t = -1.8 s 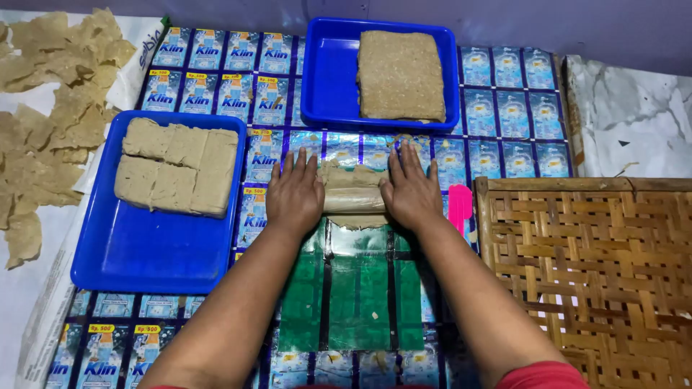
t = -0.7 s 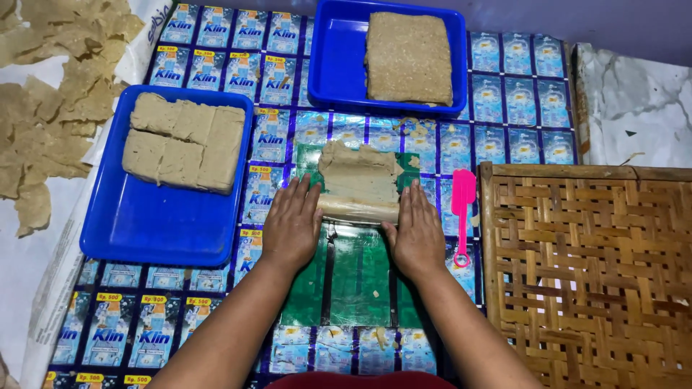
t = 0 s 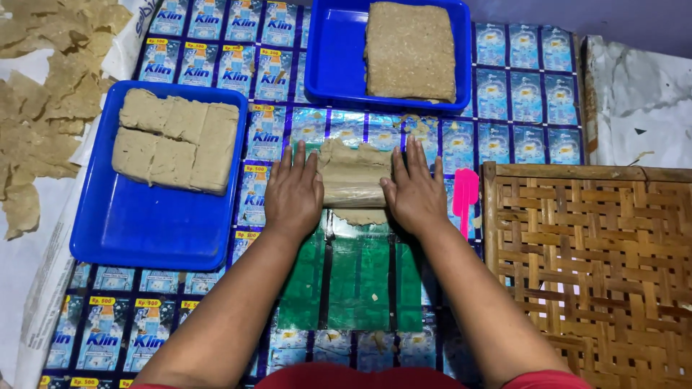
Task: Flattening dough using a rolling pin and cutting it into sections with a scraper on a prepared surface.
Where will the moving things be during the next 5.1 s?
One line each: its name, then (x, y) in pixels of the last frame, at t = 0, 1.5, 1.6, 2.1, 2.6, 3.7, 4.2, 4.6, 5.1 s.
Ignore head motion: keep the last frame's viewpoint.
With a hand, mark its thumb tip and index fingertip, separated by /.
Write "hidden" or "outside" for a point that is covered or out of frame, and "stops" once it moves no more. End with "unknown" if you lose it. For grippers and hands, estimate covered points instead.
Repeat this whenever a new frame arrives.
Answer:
plastic-wrapped rolling pin: (354, 193) (356, 209) (356, 211) (357, 240) (361, 206) (353, 224) (353, 206) (354, 196) (353, 227)
left hand: (318, 177)/(314, 153) (324, 197)/(320, 173) (324, 208)/(319, 180) (331, 247)/(331, 214) (336, 208)/(334, 181) (327, 208)/(319, 180) (326, 177)/(317, 149) (319, 162)/(311, 133) (322, 228)/(316, 197)
right hand: (382, 179)/(396, 149) (382, 204)/(400, 173) (381, 217)/(400, 181) (390, 254)/(389, 225) (394, 224)/(393, 190) (378, 215)/(394, 183) (380, 181)/(393, 153) (379, 162)/(393, 133) (377, 233)/(400, 198)

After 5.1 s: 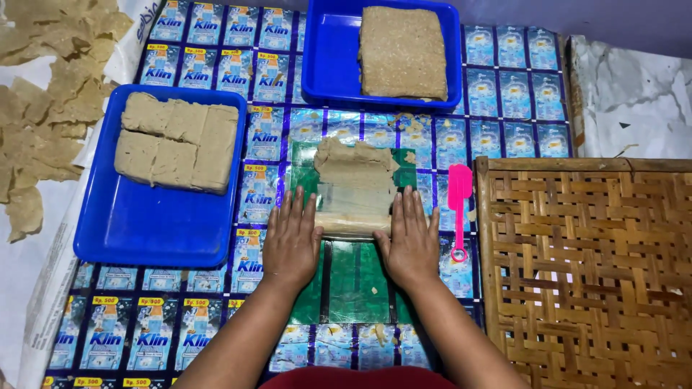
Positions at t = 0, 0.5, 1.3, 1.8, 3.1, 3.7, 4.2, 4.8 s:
plastic-wrapped rolling pin: (350, 225) (350, 185) (352, 223) (349, 233) (352, 208) (349, 249) (328, 218) (290, 212)
pink plastic scraper: (460, 209) (460, 209) (460, 209) (460, 209) (460, 209) (460, 209) (458, 217) (462, 232)
left hand: (320, 227)/(312, 197) (314, 149)/(304, 118) (327, 222)/(321, 192) (330, 237)/(318, 205) (329, 185)/(314, 160) (323, 263)/(318, 229) (311, 259)/(289, 233) (303, 257)/(284, 224)
right hand: (375, 231)/(397, 195) (376, 141)/(389, 115) (380, 217)/(397, 185) (376, 228)/(401, 194) (377, 181)/(404, 156) (382, 271)/(399, 240) (455, 234)/(463, 227) (454, 251)/(470, 243)

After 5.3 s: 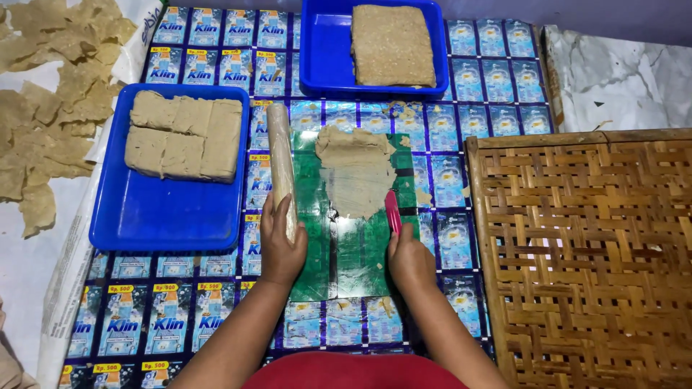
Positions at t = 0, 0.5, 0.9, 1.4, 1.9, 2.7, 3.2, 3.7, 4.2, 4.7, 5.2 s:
pink plastic scraper: (398, 232) (396, 223) (395, 202) (355, 226) (345, 231) (360, 198) (443, 183) (428, 172) (401, 171) (374, 174) (426, 203)
right hand: (393, 236)/(402, 238) (392, 225)/(400, 225) (391, 204)/(400, 203) (352, 232)/(361, 227) (341, 239)/(352, 232) (354, 202)/(359, 200) (435, 187)/(437, 186) (420, 176)/(422, 176) (391, 177)/(394, 177) (364, 183)/(368, 179) (418, 208)/(419, 206)

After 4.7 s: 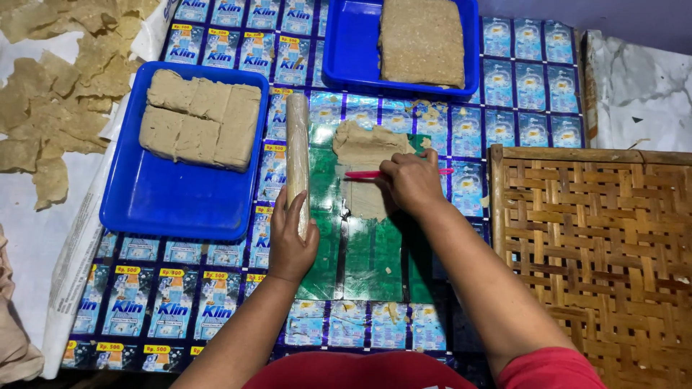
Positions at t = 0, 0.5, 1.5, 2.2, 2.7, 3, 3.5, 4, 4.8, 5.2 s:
pink plastic scraper: (394, 173) (445, 208) (388, 207) (394, 253) (409, 252) (438, 232) (445, 197) (436, 202) (369, 248) (432, 251)
left hand: (311, 221)/(306, 193) (311, 220)/(306, 193) (311, 222)/(306, 194) (309, 220)/(302, 194) (311, 224)/(305, 196) (310, 223)/(304, 195) (310, 223)/(304, 196) (309, 223)/(310, 196) (311, 223)/(309, 197) (382, 242)/(368, 203)
right hand: (382, 182)/(387, 178) (437, 212)/(438, 210) (379, 210)/(383, 210) (390, 243)/(386, 256) (400, 256)/(404, 229) (425, 237)/(425, 219) (437, 196)/(438, 183) (432, 206)/(438, 197) (374, 258)/(362, 234) (433, 257)/(417, 240)

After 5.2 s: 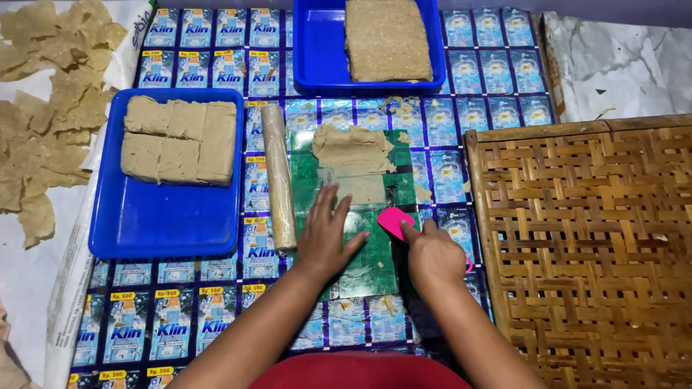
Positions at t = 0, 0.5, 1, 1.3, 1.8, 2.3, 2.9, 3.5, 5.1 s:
pink plastic scraper: (418, 237) (415, 195) (414, 219) (420, 224) stops
thin rectangular dough piece: (360, 190) (361, 184) (334, 179) (377, 204) (462, 208) (489, 143) (493, 148) (487, 151) (501, 152)
left hand: (367, 233)/(349, 197) (370, 189)/(365, 183) (337, 176)/(334, 171) (365, 193)/(364, 190) (409, 238)/(403, 225) (392, 258)/(393, 242) stops
right hand: (420, 242)/(403, 228) (409, 192)/(399, 191) (387, 206)/(379, 198) (405, 202)/(395, 196) (477, 211)/(473, 198) (503, 155)/(503, 145) (501, 168)/(505, 157) (487, 182)/(498, 171) (540, 167)/(537, 149)

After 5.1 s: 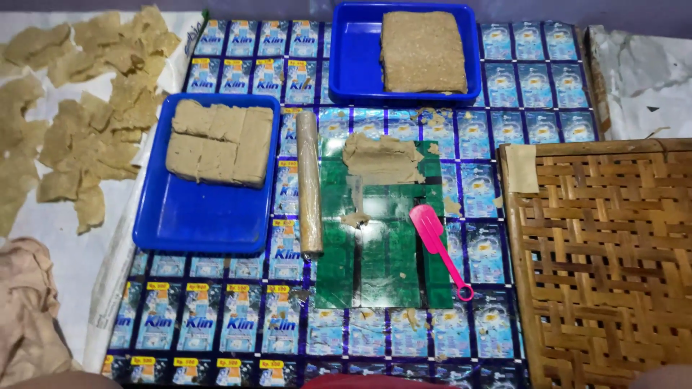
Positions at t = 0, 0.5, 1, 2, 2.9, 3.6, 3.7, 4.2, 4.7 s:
plastic-wrapped rolling pin: (309, 182) (309, 182) (309, 182) (309, 182) (309, 182) (309, 182) (308, 174) (353, 223) (397, 148)
pink plastic scraper: (439, 247) (439, 247) (444, 246) (390, 169) (401, 184) (490, 241) (487, 242) (475, 212) (475, 212)

